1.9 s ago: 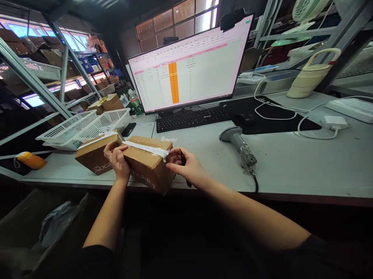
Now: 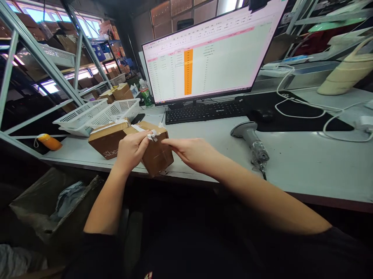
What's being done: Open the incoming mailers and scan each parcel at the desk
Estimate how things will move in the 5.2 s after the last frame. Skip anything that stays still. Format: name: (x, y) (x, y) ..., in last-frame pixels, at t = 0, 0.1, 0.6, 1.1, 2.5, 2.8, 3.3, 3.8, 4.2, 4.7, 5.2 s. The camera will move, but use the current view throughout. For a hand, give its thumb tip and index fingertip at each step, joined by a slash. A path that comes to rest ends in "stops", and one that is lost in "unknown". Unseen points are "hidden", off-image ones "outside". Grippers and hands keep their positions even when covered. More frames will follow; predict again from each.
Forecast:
brown cardboard mailer box with white tape: (153, 150) (153, 150) (153, 149) (158, 145) (163, 141) (167, 146) (166, 140) stops
slim black craft knife: (209, 145) (212, 145) (196, 131) (207, 127) (194, 159) (194, 137) (195, 125) (225, 145) (207, 139) (191, 133) (181, 135)
left hand: (149, 137)/(154, 133) (149, 137)/(154, 132) (151, 135)/(155, 129) (152, 128)/(155, 124) unknown
right hand: (172, 148)/(165, 145) (169, 145)/(167, 140) (167, 131)/(167, 133) (177, 130)/(176, 133) (194, 145)/(194, 155) (189, 123)/(191, 128) (199, 131)/(193, 124) (189, 149)/(181, 148) (197, 139)/(190, 140) (182, 135)/(176, 130) (181, 131)/(177, 132)

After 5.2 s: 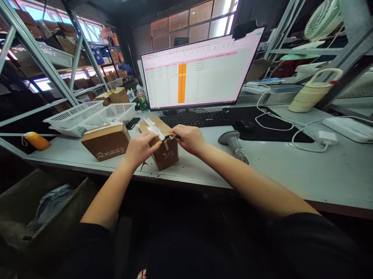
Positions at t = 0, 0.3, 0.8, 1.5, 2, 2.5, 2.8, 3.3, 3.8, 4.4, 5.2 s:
brown cardboard mailer box with white tape: (159, 142) (158, 141) (150, 137) (147, 138) (151, 145) (142, 137) (143, 137) (151, 141) (143, 137) (133, 133) (133, 133)
slim black craft knife: (173, 137) (172, 135) (169, 137) (180, 144) stops
cream and gold beauty product box: hidden hidden (155, 129) (155, 129) (155, 150) (148, 138) (147, 135) (148, 137) (178, 83) (176, 143) (169, 141)
grey handheld barcode scanner: (234, 145) (234, 145) (234, 145) (234, 145) (234, 145) (234, 145) (234, 145) (234, 145) (234, 145) (234, 145) (244, 141)
left hand: (159, 142)/(159, 138) (151, 134)/(151, 137) (139, 128)/(136, 124) (132, 137)/(128, 127) (132, 131)/(130, 124) (125, 126)/(114, 116) (135, 136)/(140, 128) (132, 157)/(117, 130) unknown
right hand: (173, 135)/(170, 136) (169, 131)/(169, 135) (167, 136)/(169, 143) (170, 132)/(165, 129) (161, 151)/(154, 149) (158, 138)/(152, 131) (156, 142)/(149, 128) (161, 142)/(160, 129) (201, 83)/(190, 85) (195, 143)/(183, 142) (238, 137)/(237, 130)

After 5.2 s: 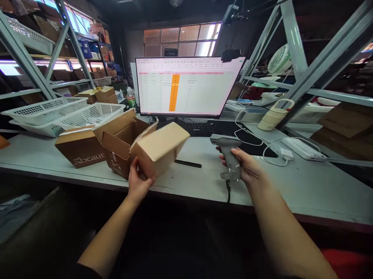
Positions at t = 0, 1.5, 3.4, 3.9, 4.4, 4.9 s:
brown cardboard mailer box with white tape: (80, 149) (80, 149) (51, 147) (106, 157) (172, 169) (163, 158)
cream and gold beauty product box: (160, 150) (163, 169) (128, 158) (130, 152) stops
left hand: (154, 171)/(140, 156) (144, 180)/(144, 167) (47, 157)/outside unknown
right hand: (225, 150)/(222, 143) (222, 148)/(233, 134) (141, 172)/(139, 157) (141, 141)/(138, 135) (210, 159)/(193, 152) (183, 160)/(180, 152)

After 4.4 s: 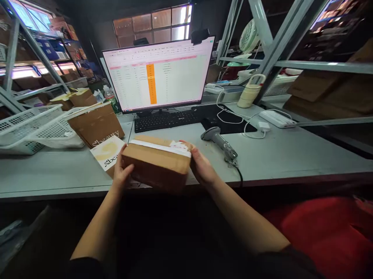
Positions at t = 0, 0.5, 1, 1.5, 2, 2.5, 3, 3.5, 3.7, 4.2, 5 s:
brown cardboard mailer box with white tape: (157, 164) (143, 156) (144, 158) stops
slim black craft knife: (177, 151) (174, 150) (185, 144) (185, 164) (180, 164) (172, 164) (170, 162) (179, 147) (189, 154) (179, 161) (180, 157)
left hand: (135, 163)/(125, 144) (160, 177)/(153, 156) (155, 168)/(155, 154) (156, 166)/(157, 153) (156, 167)/(158, 154) (156, 166)/(159, 155) (155, 166)/(158, 155) (157, 160)/(159, 151) (157, 162)/(159, 147) (155, 162)/(159, 150) (147, 162)/(154, 149)
right hand: (192, 146)/(177, 142) (171, 151)/(167, 145) (190, 148)/(182, 144) (190, 165)/(176, 163) (187, 166)/(174, 162) (190, 165)/(176, 161) (182, 163)/(170, 162) (191, 147)/(182, 144) (194, 155)/(182, 150) (182, 163)/(172, 159) (184, 160)/(172, 156)

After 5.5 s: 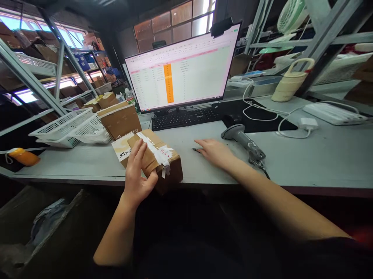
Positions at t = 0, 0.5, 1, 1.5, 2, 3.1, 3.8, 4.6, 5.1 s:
brown cardboard mailer box with white tape: (157, 160) (157, 158) (157, 157) (158, 158) (158, 156) (164, 156) (163, 150) (167, 155) (179, 149)
slim black craft knife: (199, 150) hidden hidden hidden hidden (212, 156) (209, 152) (205, 149) (216, 169)
left hand: (151, 166)/(148, 142) (153, 167)/(154, 142) (154, 166)/(156, 143) (162, 161)/(163, 139) (157, 162)/(161, 148) (161, 172)/(154, 157) (186, 159)/(194, 147) (160, 175)/(165, 158) (182, 159)/(185, 147)
right hand: (198, 148)/(193, 141) (170, 163)/(167, 158) (168, 152)/(169, 153) (172, 150)/(162, 143) (170, 144)/(160, 140) (196, 138)/(190, 135) (186, 147)/(176, 134) (208, 152)/(200, 147) (214, 168)/(202, 163)

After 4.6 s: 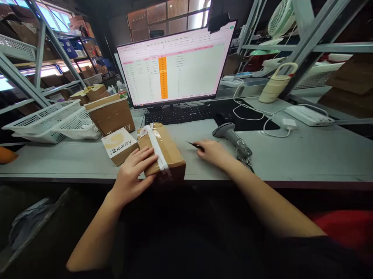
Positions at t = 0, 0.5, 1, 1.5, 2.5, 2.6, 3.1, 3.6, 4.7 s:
brown cardboard mailer box with white tape: (161, 153) (173, 146) (175, 146) (176, 146) (173, 145) (171, 144) (170, 145) stops
slim black craft knife: (198, 146) (209, 167) (203, 155) (208, 157) (210, 155) (209, 155) (207, 157) (206, 155) (225, 154)
left hand: (153, 173)/(159, 156) (176, 156)/(180, 144) (181, 155)/(184, 143) (184, 153)/(186, 142) (168, 148)/(175, 140) (167, 148)/(174, 139) (169, 152)/(175, 143) (169, 152)/(176, 144) (166, 152)/(169, 138)
right hand: (201, 150)/(194, 144) (208, 166)/(196, 161) (205, 161)/(192, 154) (201, 160)/(195, 149) (197, 153)/(189, 150) (195, 154)/(188, 150) (194, 155)/(184, 152) (192, 154)/(184, 151) (171, 153)/(165, 142)

